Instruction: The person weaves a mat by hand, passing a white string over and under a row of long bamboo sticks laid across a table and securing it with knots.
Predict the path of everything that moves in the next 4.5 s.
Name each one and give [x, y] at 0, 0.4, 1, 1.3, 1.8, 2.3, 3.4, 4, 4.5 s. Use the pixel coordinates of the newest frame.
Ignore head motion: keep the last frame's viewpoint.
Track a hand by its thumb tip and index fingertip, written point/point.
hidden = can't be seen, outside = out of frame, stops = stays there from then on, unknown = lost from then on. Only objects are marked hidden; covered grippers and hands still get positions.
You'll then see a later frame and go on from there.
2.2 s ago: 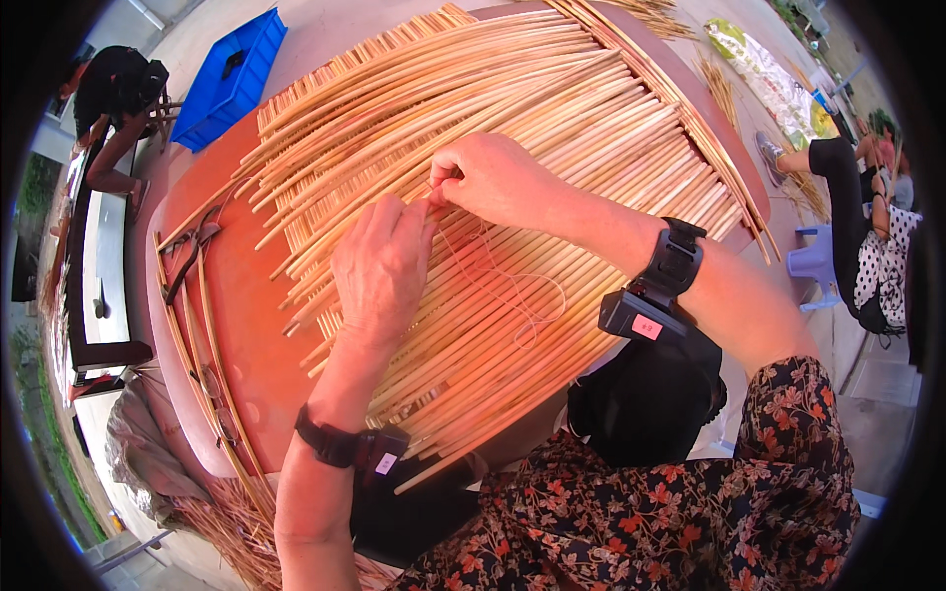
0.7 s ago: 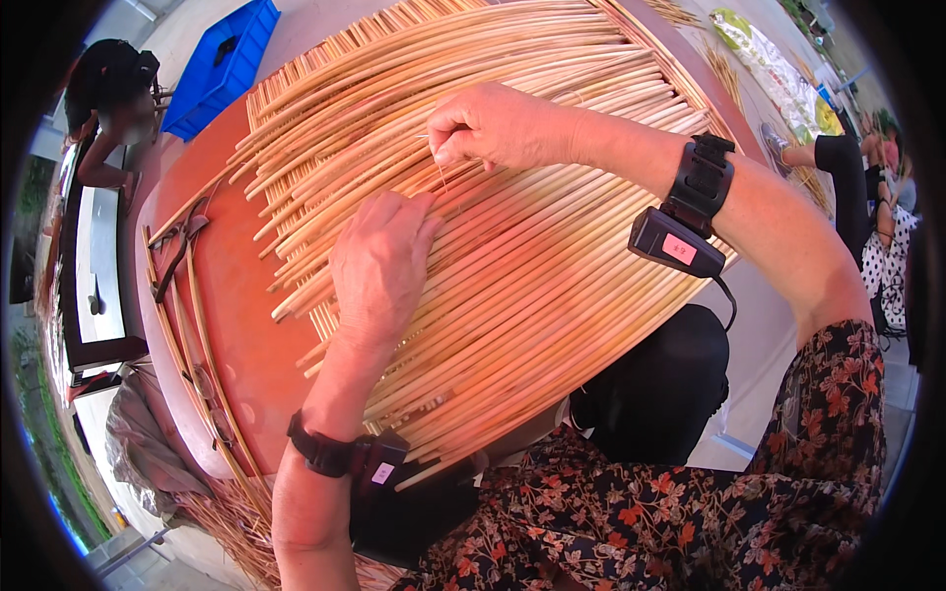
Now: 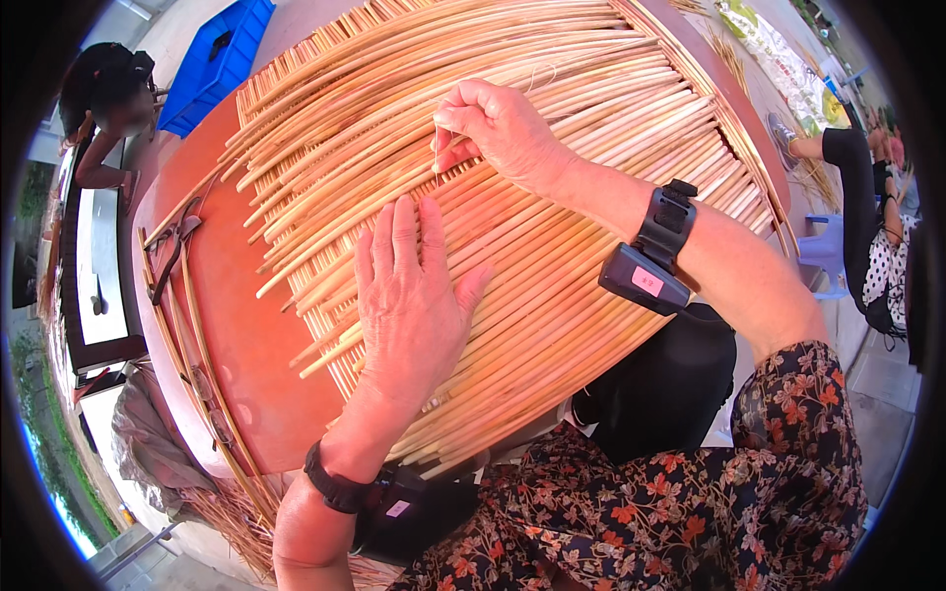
white string with needle: [439, 155] [439, 150] [509, 396] [572, 376] [458, 230] [479, 28] [424, 123] stops
left hand: [481, 271]/[426, 203] [492, 284]/[428, 207] [495, 282]/[429, 205] [495, 283]/[452, 204] [500, 305]/[484, 239] [524, 399]/[514, 390] [386, 216]/[379, 198] [380, 221]/[378, 200] [395, 214]/[403, 186]
right hand: [434, 110]/[438, 128] [434, 115]/[440, 128] [586, 479]/[588, 465] [625, 472]/[618, 459] [612, 453]/[606, 440] [666, 192]/[648, 165] [546, 136]/[560, 99] [543, 146]/[555, 112] [541, 148]/[554, 113]

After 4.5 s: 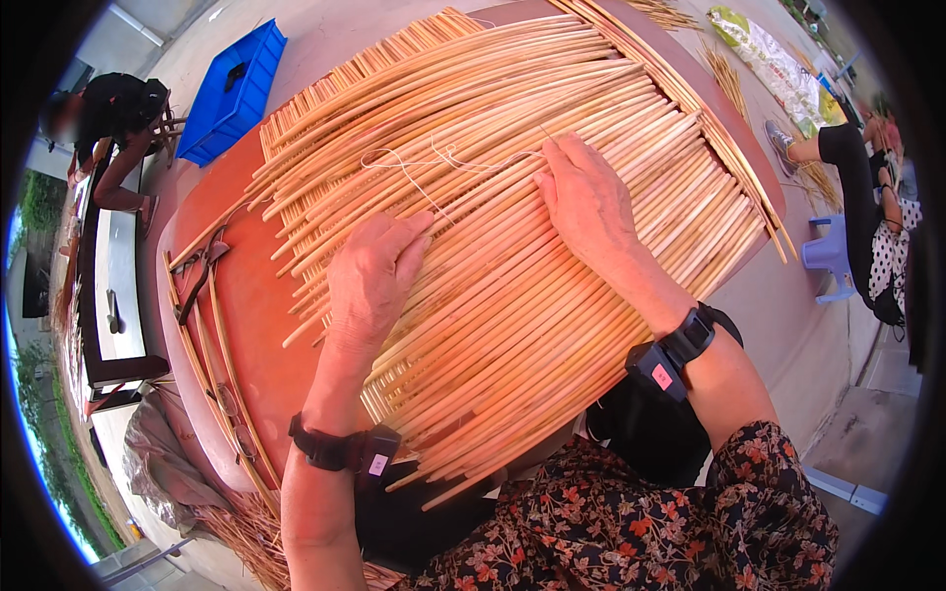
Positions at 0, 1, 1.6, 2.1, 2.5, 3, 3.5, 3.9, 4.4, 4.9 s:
white string with needle: [436, 161] [466, 133] [429, 179] [517, 316] [445, 275] [445, 205] [448, 266] [551, 303] [529, 318] [505, 312]
left hand: [413, 243]/[419, 218] [422, 234]/[423, 221] [431, 231]/[426, 220] [429, 232]/[423, 220] [427, 233]/[421, 220] [422, 234]/[418, 211] [523, 310]/[528, 293] [571, 399]/[592, 368] [590, 421]/[586, 388] [440, 312]/[421, 316]
right hand: [543, 179]/[553, 145] [588, 145]/[602, 111] [496, 231]/[497, 221] [520, 467]/[479, 462] [517, 315]/[514, 313] [525, 244]/[517, 249] [579, 159]/[569, 167] [644, 120]/[629, 135] [502, 205]/[508, 215] [497, 196]/[506, 203]

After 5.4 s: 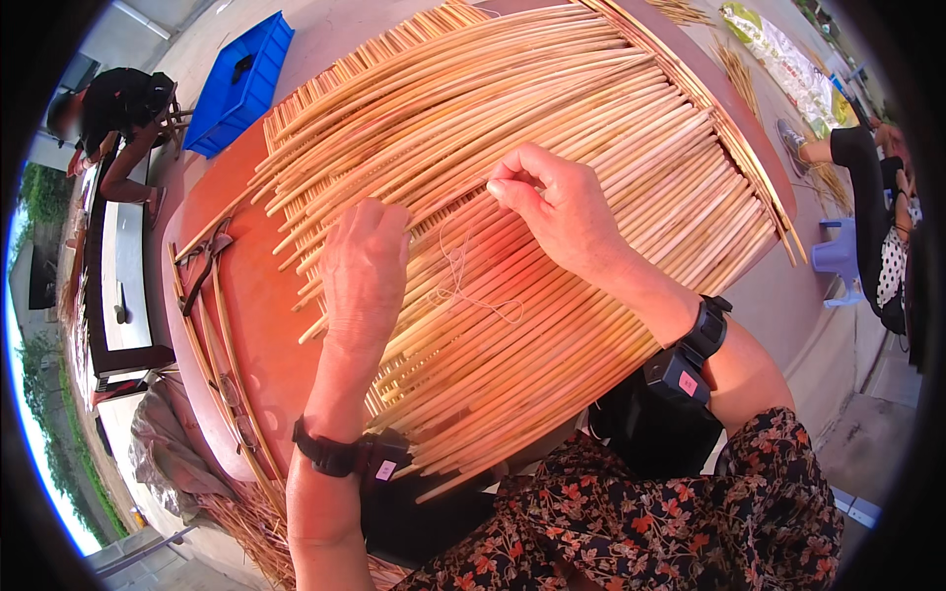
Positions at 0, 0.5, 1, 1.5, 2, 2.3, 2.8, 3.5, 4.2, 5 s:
white string with needle: [461, 288] [464, 283] [468, 282] [471, 285] [472, 284] [472, 285] [473, 285] [491, 241] [495, 240] [497, 223]
long bamboo stick: [455, 192] [458, 191] [461, 194] [465, 193] [461, 191] [461, 191] [465, 197] [469, 205] [477, 205] [513, 182]
left hand: [402, 235]/[400, 216] [400, 236]/[397, 228] [410, 237]/[404, 214] [426, 231]/[423, 208] [423, 230]/[421, 206] [426, 238]/[422, 204] [423, 249]/[421, 225] [418, 251]/[414, 232] [426, 248]/[430, 215] [425, 239]/[428, 221]
right hand: [493, 185]/[500, 186] [499, 170]/[506, 177] [493, 175]/[502, 176] [493, 170]/[503, 171] [490, 221]/[500, 220] [501, 231]/[501, 228] [498, 232]/[501, 228] [523, 176]/[530, 167] [531, 183]/[528, 168] [613, 137]/[622, 144]

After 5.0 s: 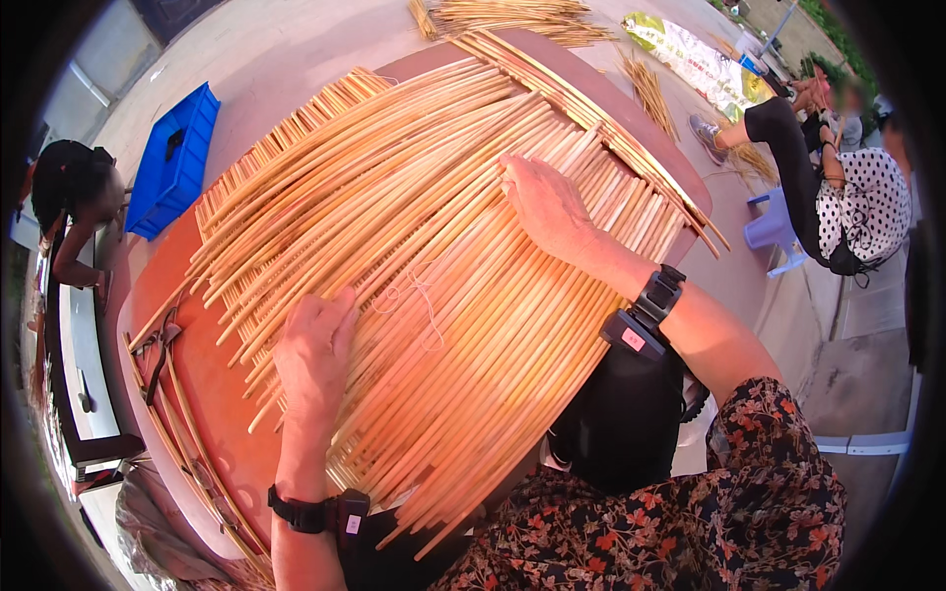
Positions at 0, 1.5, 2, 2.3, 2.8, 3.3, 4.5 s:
white string with needle: [415, 284] [427, 278] [413, 275] [414, 281] [423, 288] [423, 298] [411, 420]
long bamboo stick: [421, 244] [417, 244] [422, 234] [425, 236] [426, 232] [411, 249] [387, 267]
right hand: [512, 181]/[522, 186] [495, 167]/[489, 139] [492, 163]/[488, 137] [494, 154]/[496, 144] [519, 136]/[525, 140] [493, 283]/[500, 275] [404, 303]/[407, 310]

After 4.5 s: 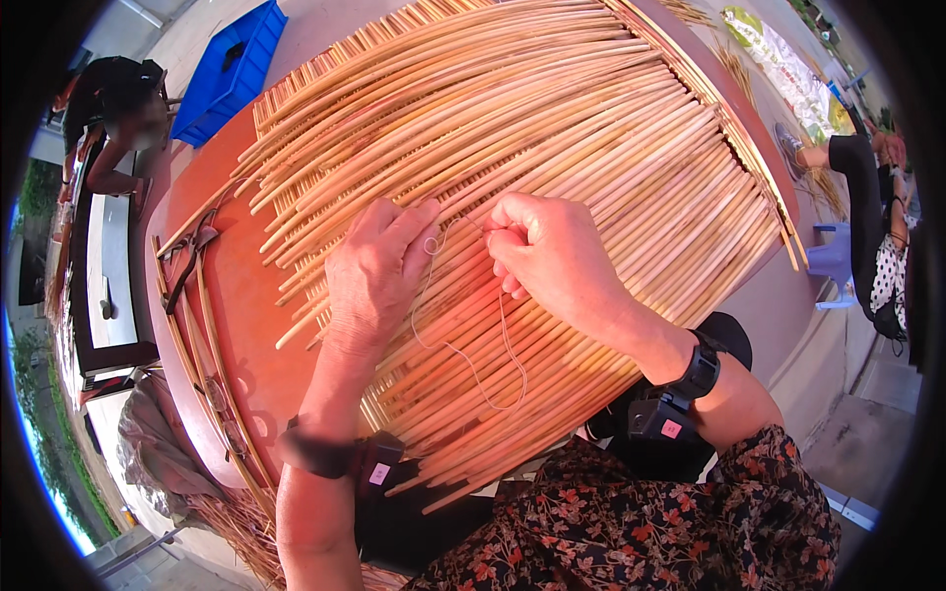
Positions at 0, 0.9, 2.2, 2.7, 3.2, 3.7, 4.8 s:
white string with needle: [473, 369] [470, 407] [473, 403] [478, 392] [477, 377] [479, 357] [454, 203]
right hand: [492, 235]/[492, 243] [493, 239]/[487, 242] [485, 231]/[482, 227] [477, 227]/[476, 229] [477, 217]/[478, 215] [471, 206]/[478, 209] [429, 27]/[433, 48]

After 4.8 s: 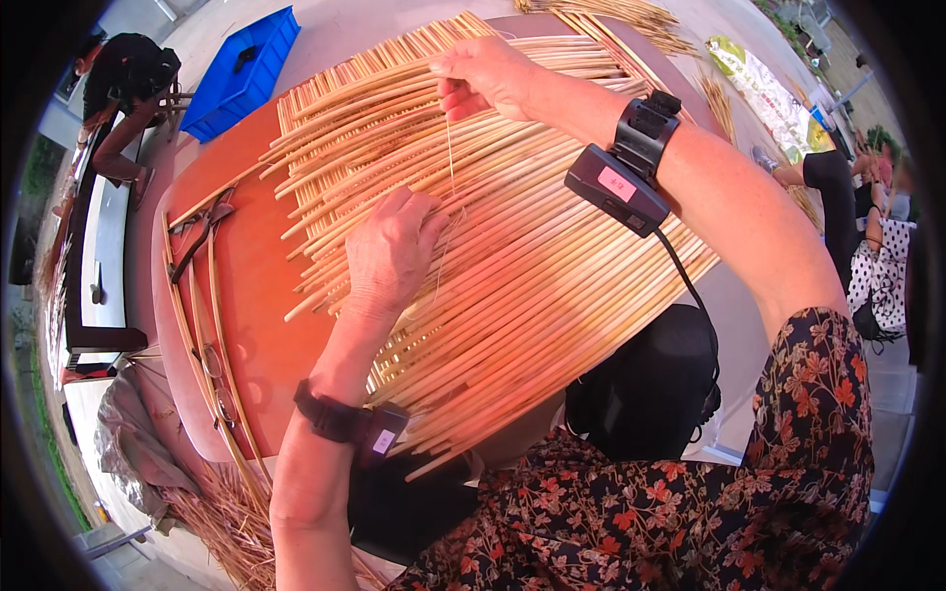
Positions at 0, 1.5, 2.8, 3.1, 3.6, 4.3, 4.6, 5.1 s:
white string with needle: [452, 199] [419, 121] [516, 173] [517, 166] [528, 161] [461, 280] [477, 231] [485, 244]
left hand: [444, 219]/[434, 208] [434, 221]/[432, 218] [487, 290]/[452, 213] [489, 284]/[450, 209] [491, 277]/[453, 202] [406, 211]/[403, 194] [428, 226]/[437, 221] [394, 221]/[395, 212]
right hand: [444, 48]/[445, 67] [463, 101]/[455, 114] [603, 141]/[599, 117] [625, 137]/[622, 123] [634, 133]/[627, 117] [508, 308]/[484, 294] [516, 183]/[506, 167] [500, 185]/[492, 167]

